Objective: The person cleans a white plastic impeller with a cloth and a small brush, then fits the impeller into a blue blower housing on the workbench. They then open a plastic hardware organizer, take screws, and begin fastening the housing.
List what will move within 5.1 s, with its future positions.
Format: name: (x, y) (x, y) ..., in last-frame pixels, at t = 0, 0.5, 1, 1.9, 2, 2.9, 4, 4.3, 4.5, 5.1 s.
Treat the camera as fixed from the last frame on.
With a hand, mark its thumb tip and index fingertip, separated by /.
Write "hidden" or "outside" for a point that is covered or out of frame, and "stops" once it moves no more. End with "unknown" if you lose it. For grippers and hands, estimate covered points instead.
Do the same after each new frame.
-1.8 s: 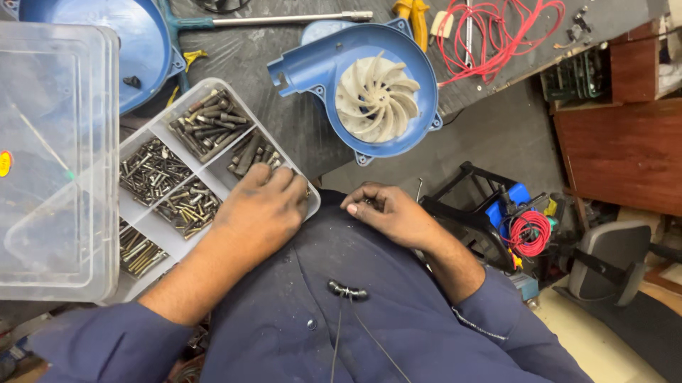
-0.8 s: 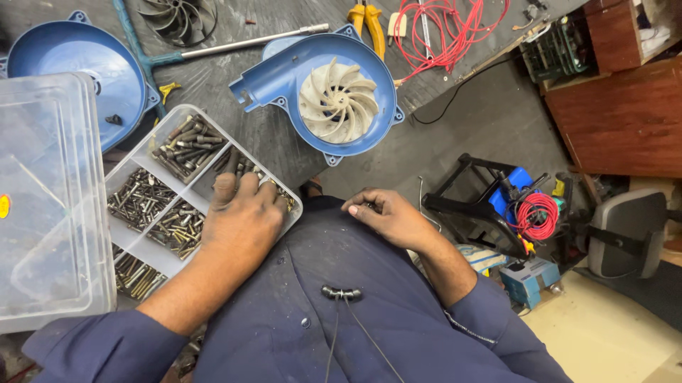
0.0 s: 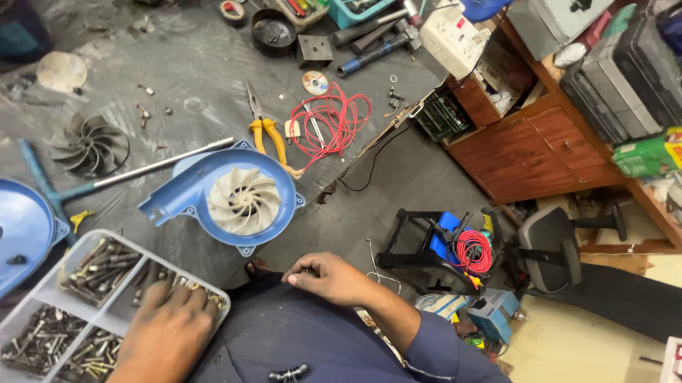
small dark metal nut: (305, 261) (309, 244) (319, 239) (319, 209) (318, 206) (319, 201) (332, 205) stops
left hand: (200, 322)/(210, 303) (233, 202)/(225, 200) (237, 194)/(231, 189) (242, 207)/(238, 193) (243, 209)/(238, 196) (245, 209)/(240, 193) (179, 325)/(176, 315) (188, 308)/(182, 311) (189, 305)/(177, 311) (194, 315)/(193, 316)
right hand: (290, 281)/(286, 281) (290, 251)/(289, 247) (300, 244)/(296, 240) (318, 214)/(307, 205) (320, 210)/(312, 200) (321, 205)/(315, 196) (335, 209)/(335, 200) stops

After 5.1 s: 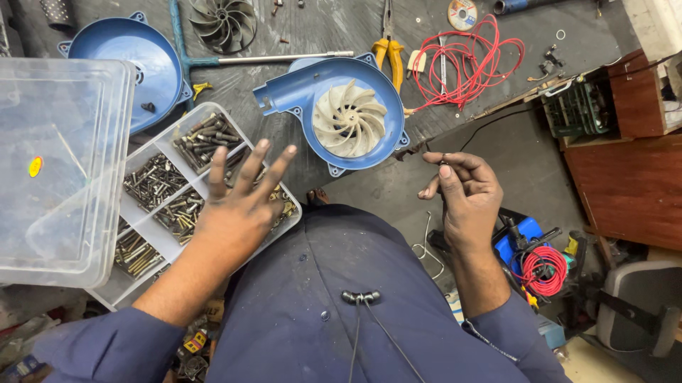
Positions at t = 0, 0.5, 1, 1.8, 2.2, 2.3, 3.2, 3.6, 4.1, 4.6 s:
clear plastic lid with yellow sticker: (45, 170) (45, 170) (45, 170) (45, 170) (80, 162) (84, 161) (200, 213) (200, 211) (197, 221) (194, 220)
small dark metal nut: (443, 162) (445, 171) (427, 183) hidden hidden hidden hidden hidden hidden (325, 221)
left hand: (271, 212)/(269, 213) (265, 217)/(260, 215) (233, 211)/(245, 200) (129, 256)/(155, 208) unknown
right hand: (446, 167)/(445, 159) (448, 174)/(449, 167) (428, 188)/(429, 179) (330, 244)/(327, 233) (312, 241)/(311, 231) (311, 238)/(311, 227) (291, 218)/(310, 223) (288, 215)/(312, 220) (293, 226)/(310, 227) (336, 230)/(316, 211)

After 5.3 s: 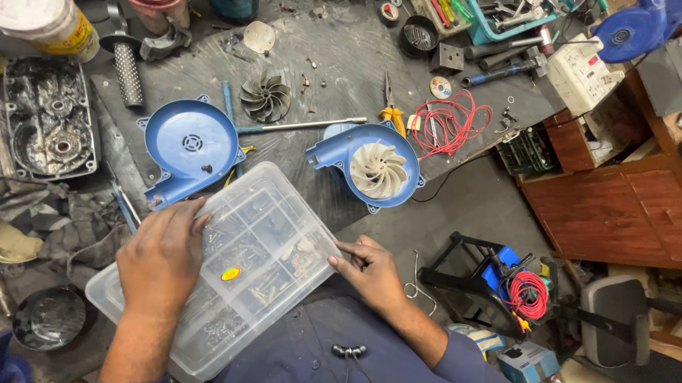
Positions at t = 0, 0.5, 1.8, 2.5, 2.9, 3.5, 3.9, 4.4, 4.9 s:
clear plastic hardware organizer box: (218, 271) (229, 269) (229, 273) (258, 233) (259, 244) (248, 255) (287, 231) (233, 266) (230, 271)
clear plastic lid with yellow sticker: (225, 271) (237, 270) (235, 271) (259, 233) (257, 247) (244, 261) (290, 231) (237, 267) (237, 267)
left hand: (204, 218)/(199, 202) (212, 220)/(204, 211) (213, 224)/(199, 207) (227, 194)/(225, 171) (275, 168)/(250, 166) (279, 165)/(263, 161) (285, 162)/(267, 164) (292, 169)/(278, 167) (291, 158)/(276, 170)
right hand: (333, 261)/(335, 240) (333, 255)/(338, 236) (330, 256)/(351, 263) (321, 248)/(342, 258) (317, 233)/(317, 249) (317, 235)/(311, 254) (314, 238)/(302, 248) (328, 236)/(307, 250) (334, 236)/(310, 250)

